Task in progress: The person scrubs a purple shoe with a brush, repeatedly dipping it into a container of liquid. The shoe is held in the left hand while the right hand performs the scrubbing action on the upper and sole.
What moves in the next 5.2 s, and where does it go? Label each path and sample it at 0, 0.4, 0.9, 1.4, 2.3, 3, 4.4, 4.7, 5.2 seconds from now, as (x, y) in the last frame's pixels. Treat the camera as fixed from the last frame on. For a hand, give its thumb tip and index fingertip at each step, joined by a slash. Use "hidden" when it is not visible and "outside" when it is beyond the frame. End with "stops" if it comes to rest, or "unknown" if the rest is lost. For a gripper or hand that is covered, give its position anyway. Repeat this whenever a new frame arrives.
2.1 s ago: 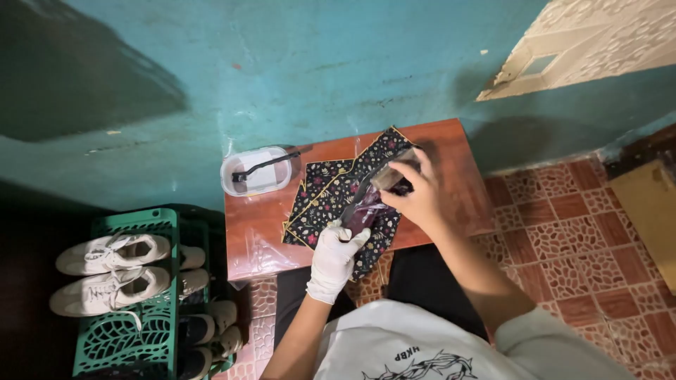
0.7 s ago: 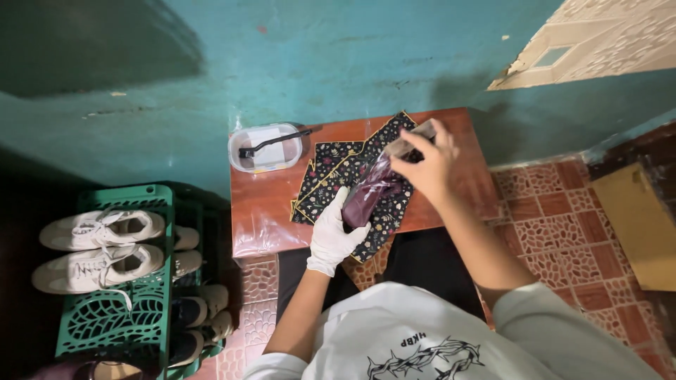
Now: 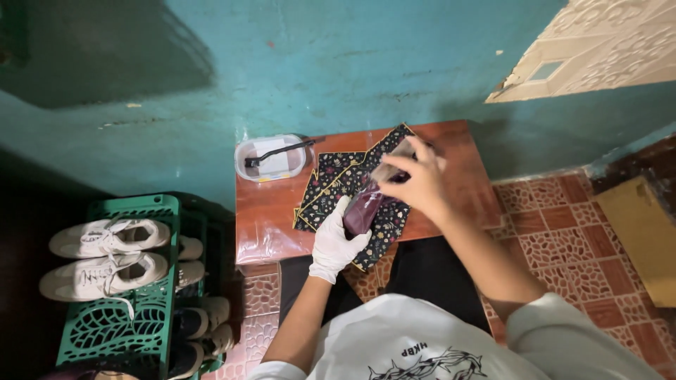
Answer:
purple strap shoe: (372, 196) (382, 177) (378, 174) (376, 175) (378, 180) (373, 184) (367, 172) (363, 175) (356, 179)
wooden shoe brush: (393, 163) (373, 192) (371, 189) (373, 188) (364, 208) (377, 190) (374, 192) (402, 174) (370, 197)
left hand: (370, 237)/(345, 199) (369, 235)/(345, 198) (368, 236)/(340, 198) (368, 236)/(323, 189) (368, 238)/(323, 188) (367, 232)/(323, 186) (360, 230)/(338, 191) (358, 226)/(332, 197) (356, 221)/(334, 197)
right hand: (379, 187)/(383, 158) (365, 218)/(363, 194) (357, 211)/(359, 187) (361, 206)/(365, 185) (354, 234)/(354, 211) (365, 212)/(370, 184) (361, 212)/(370, 185) (391, 188)/(406, 163) (364, 214)/(372, 187)

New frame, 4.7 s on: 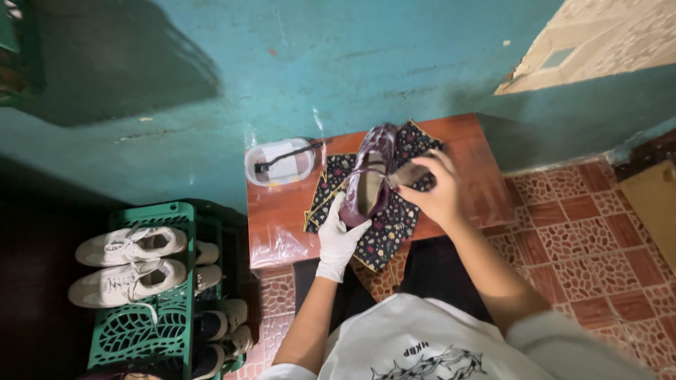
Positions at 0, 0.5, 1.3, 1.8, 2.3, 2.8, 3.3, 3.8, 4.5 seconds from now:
wooden shoe brush: (410, 172) (379, 197) (380, 208) (390, 196) (391, 196) (404, 182) (403, 175) (388, 183) (410, 137)
right hand: (399, 187)/(414, 161) (373, 214)/(381, 186) (376, 232)/(385, 196) (381, 211)/(393, 182) (386, 213)/(396, 178) (394, 194)/(412, 165) (395, 189)/(413, 160) (382, 197)/(393, 165) (398, 149)/(424, 118)

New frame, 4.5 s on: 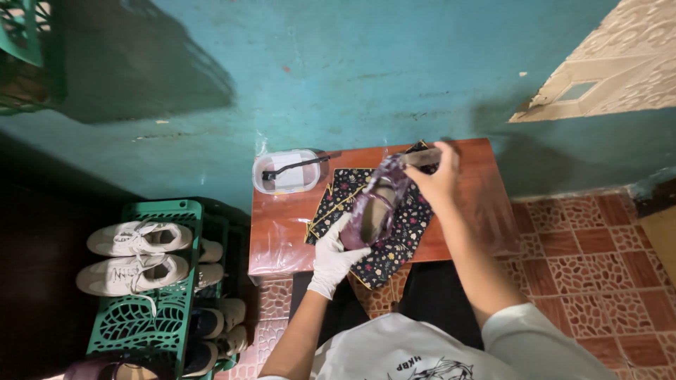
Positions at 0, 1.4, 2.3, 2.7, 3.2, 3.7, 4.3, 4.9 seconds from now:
purple strap shoe: (378, 201) (397, 230) (407, 229) (401, 229) (397, 219) (377, 193) (379, 190) (377, 197)
wooden shoe brush: (420, 159) (424, 191) (462, 185) (436, 196) (440, 189) (466, 183) (467, 190) (437, 196)
left hand: (370, 251)/(349, 213) (361, 263)/(376, 234) (363, 263)/(381, 238) (362, 263)/(378, 237) (368, 259)/(369, 223) (378, 220)/(345, 187) (361, 214)/(352, 183) (376, 239)/(354, 210)
right hand: (406, 171)/(436, 142) (418, 208)/(435, 173) (449, 198)/(479, 170) (427, 210)/(448, 181) (421, 198)/(447, 169) (451, 188)/(490, 169) (458, 193)/(494, 175) (426, 206)/(464, 179)

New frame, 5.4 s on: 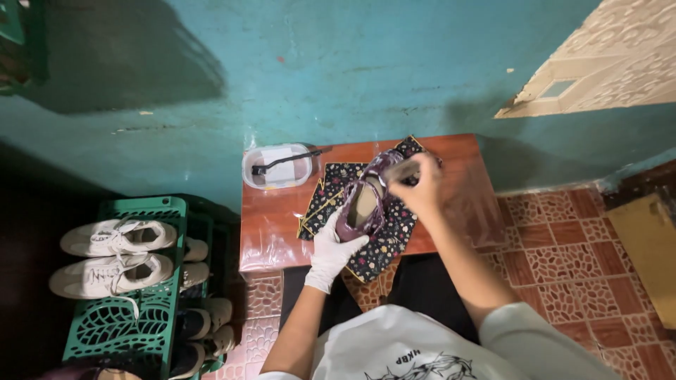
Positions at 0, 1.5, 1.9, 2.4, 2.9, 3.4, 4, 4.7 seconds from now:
purple strap shoe: (369, 195) (373, 195) (371, 196) (374, 199) (385, 206) (388, 206) (392, 206) (386, 204)
wooden shoe brush: (402, 171) (416, 183) (401, 189) (415, 166) (413, 156) (431, 154) (430, 155) (420, 155)
left hand: (372, 239)/(351, 206) (371, 244)/(347, 208) (374, 247)/(348, 209) (370, 249)/(348, 211) (362, 253)/(365, 220) (360, 258)/(370, 225) (362, 256)/(374, 227) (367, 249)/(367, 214)
right hand: (389, 185)/(409, 159) (404, 197)/(429, 170) (384, 205)/(402, 176) (401, 178)/(429, 151) (398, 174)/(426, 133) (414, 167)/(447, 134) (418, 173)/(444, 136) (408, 170)/(430, 135)

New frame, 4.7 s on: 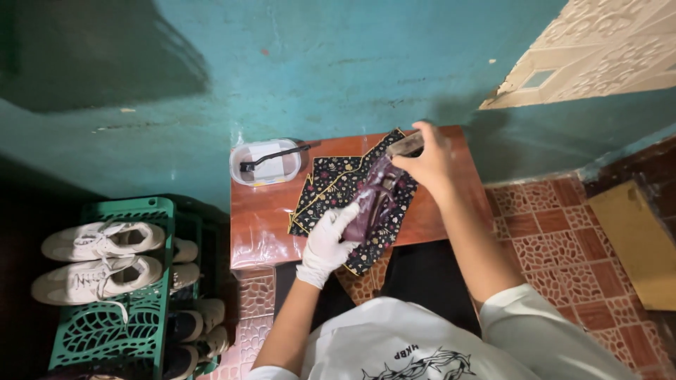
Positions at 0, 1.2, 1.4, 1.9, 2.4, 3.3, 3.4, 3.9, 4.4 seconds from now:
purple strap shoe: (375, 195) (359, 181) (361, 180) (360, 180) (357, 179) (350, 176) stops
wooden shoe brush: (407, 146) (388, 175) (391, 174) (392, 178) (385, 182) (401, 166) (382, 179) (399, 155) (373, 180)
left hand: (358, 241)/(356, 206) (348, 223)/(329, 196) (347, 220)/(329, 200) (348, 221)/(328, 202) (346, 210)/(329, 207) (329, 188)/(331, 195) (331, 190)/(333, 200) stops
right hand: (396, 161)/(416, 126) (378, 194)/(389, 156) (384, 186)/(399, 155) (386, 193)/(401, 161) (376, 198)/(395, 167) (387, 179)/(416, 153) (369, 198)/(393, 168) (387, 173)/(410, 146) (361, 205)/(369, 179)

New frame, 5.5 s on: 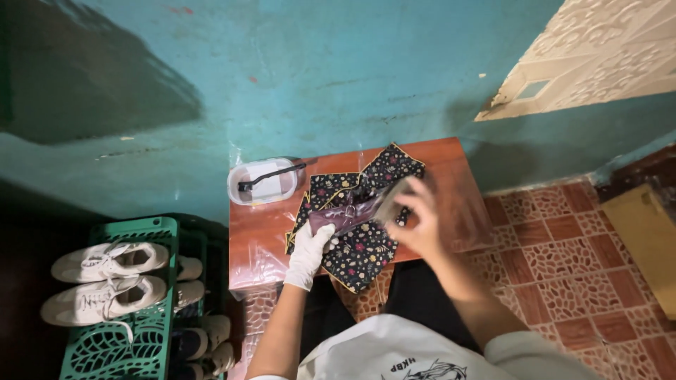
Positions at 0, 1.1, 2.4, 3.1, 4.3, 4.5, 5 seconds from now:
wooden shoe brush: (393, 202) (405, 195) (408, 178) (407, 177) (414, 170) (403, 184) (405, 177)
right hand: (383, 220)/(395, 195) (397, 213)/(410, 191) (400, 186)/(416, 171) (400, 186)/(411, 168) (408, 181)/(420, 164) (397, 201)/(408, 178) (398, 188)/(407, 168)

